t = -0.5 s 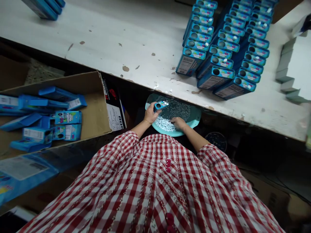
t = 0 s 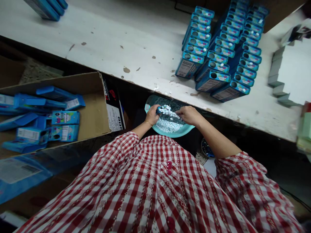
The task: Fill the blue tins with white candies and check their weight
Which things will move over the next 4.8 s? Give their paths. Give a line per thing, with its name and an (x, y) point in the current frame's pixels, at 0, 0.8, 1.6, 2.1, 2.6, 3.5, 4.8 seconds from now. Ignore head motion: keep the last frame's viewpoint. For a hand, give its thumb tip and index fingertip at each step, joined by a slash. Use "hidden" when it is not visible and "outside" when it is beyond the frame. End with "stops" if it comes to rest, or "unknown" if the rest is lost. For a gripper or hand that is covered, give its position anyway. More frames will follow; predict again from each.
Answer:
metal scoop: (170, 113) (182, 121) (171, 119) (172, 117) (172, 118) (168, 115) (169, 119)
blue candy tin: (163, 109) (162, 110) (188, 72) stops
blue candy tin: (66, 118) (66, 118) (66, 118) (61, 118) (66, 127) (147, 121) (153, 104)
left hand: (159, 114)/(161, 107) (154, 112)/(160, 106) (178, 80)/(173, 60) (70, 114)/(51, 111) (79, 113)/(71, 115) (145, 124)/(143, 111) (155, 110)/(149, 102)
right hand: (180, 115)/(175, 116) (192, 124)/(186, 121) (179, 121)/(175, 119) (176, 120)/(175, 120) (175, 121)/(174, 121) (170, 123)/(172, 121) (179, 123)/(172, 121)

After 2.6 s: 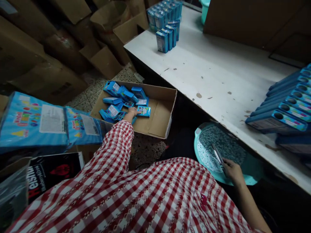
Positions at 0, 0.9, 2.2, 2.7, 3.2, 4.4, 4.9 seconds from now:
metal scoop: (218, 155) (214, 150) (217, 155) (232, 155) (237, 160) (226, 152) (238, 161)
blue candy tin: (133, 118) (201, 148) (213, 135) (217, 146) (216, 142) (213, 144) (213, 141)
left hand: (144, 111)/(139, 110) (197, 149)/(199, 136) (210, 140)/(207, 130) (212, 147)/(217, 143) (212, 145)/(212, 137) stops
right hand: (223, 162)/(219, 160) (214, 160)/(216, 158) (228, 168)/(219, 159) (248, 165)/(238, 160) (251, 171)/(240, 163) (237, 160)/(231, 157) (250, 171)/(242, 166)

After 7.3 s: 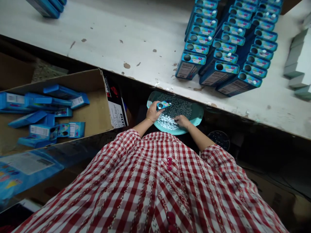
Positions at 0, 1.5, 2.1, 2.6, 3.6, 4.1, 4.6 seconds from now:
metal scoop: (169, 120) (169, 118) (172, 112) (181, 115) (179, 120) (178, 113) (178, 116)
blue candy tin: (163, 106) (164, 106) (163, 107) (165, 106) (184, 74) stops
left hand: (164, 109)/(160, 103) (164, 110)/(161, 104) (163, 110)/(162, 104) (164, 109)/(163, 104) (179, 83)/(174, 64) (73, 111)/(57, 109) (63, 132)/(52, 125)
right hand: (176, 122)/(171, 121) (174, 120)/(174, 119) (183, 116)/(177, 115) (191, 119)/(184, 116) (187, 123)/(182, 119) (182, 117)/(183, 115) (181, 119)/(182, 117)

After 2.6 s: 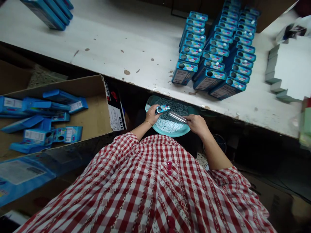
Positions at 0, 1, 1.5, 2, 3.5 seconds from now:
metal scoop: (178, 117) (176, 122) (178, 115) (178, 118) (165, 122)
blue candy tin: (163, 109) (180, 79) stops
blue candy tin: (37, 137) (37, 137) (37, 137) (32, 135) (144, 116)
left hand: (162, 112)/(161, 107) (175, 87)/(170, 71) (72, 115)/(55, 112) (60, 135)/(49, 128) (145, 117)/(142, 112)
right hand: (188, 120)/(181, 117) (184, 125)/(179, 122) (179, 120)/(180, 118) (178, 121)/(179, 120) (171, 124)/(165, 124)

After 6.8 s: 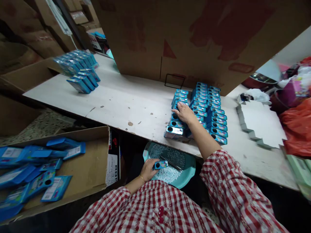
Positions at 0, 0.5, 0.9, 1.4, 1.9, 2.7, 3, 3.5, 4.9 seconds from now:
metal scoop: (173, 165) (173, 165) (173, 165) (173, 164) (166, 158) (162, 164) (165, 166) (170, 160) (163, 163)
blue candy tin: (160, 165) (161, 166) (160, 163) (161, 158) (153, 157) (152, 158) (152, 155) (161, 157) (156, 153)
left hand: (159, 169)/(160, 161) (159, 169)/(160, 161) (159, 166)/(159, 159) (162, 163)/(160, 155) (154, 162)/(150, 155) (152, 162)/(148, 156) (153, 160)/(149, 154) (160, 159)/(160, 153) (157, 158)/(153, 152)
right hand: (173, 109)/(177, 103) (172, 99)/(177, 95) (181, 103)/(180, 98) (177, 163)/(176, 161) (169, 167)/(172, 164) (167, 171)/(167, 166) (173, 169)/(169, 168) (180, 163)/(175, 163) (166, 171)/(167, 167)

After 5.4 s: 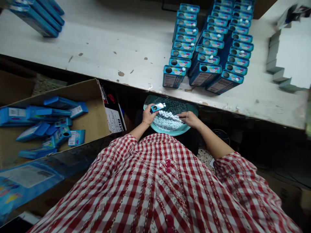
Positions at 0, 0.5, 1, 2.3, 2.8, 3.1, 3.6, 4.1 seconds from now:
metal scoop: (171, 116) (167, 110) (165, 118) (173, 112) (169, 120) (168, 116) (181, 118) (176, 122)
blue candy tin: (157, 107) (160, 110) (157, 107) (158, 109) (157, 108) (162, 112) (161, 111) (167, 96)
left hand: (159, 111)/(156, 105) (161, 113)/(160, 107) (158, 111)/(154, 105) (159, 112)/(156, 107) (158, 112)/(155, 106) (159, 115)/(160, 108) (160, 114)/(159, 108) (166, 104)/(162, 93)
right hand: (179, 119)/(175, 116) (174, 111)/(174, 111) (172, 122)/(169, 121) (181, 118)/(177, 117) (179, 124)/(174, 121) (177, 118)/(173, 120) (188, 120)/(182, 119) (181, 114)/(177, 112)

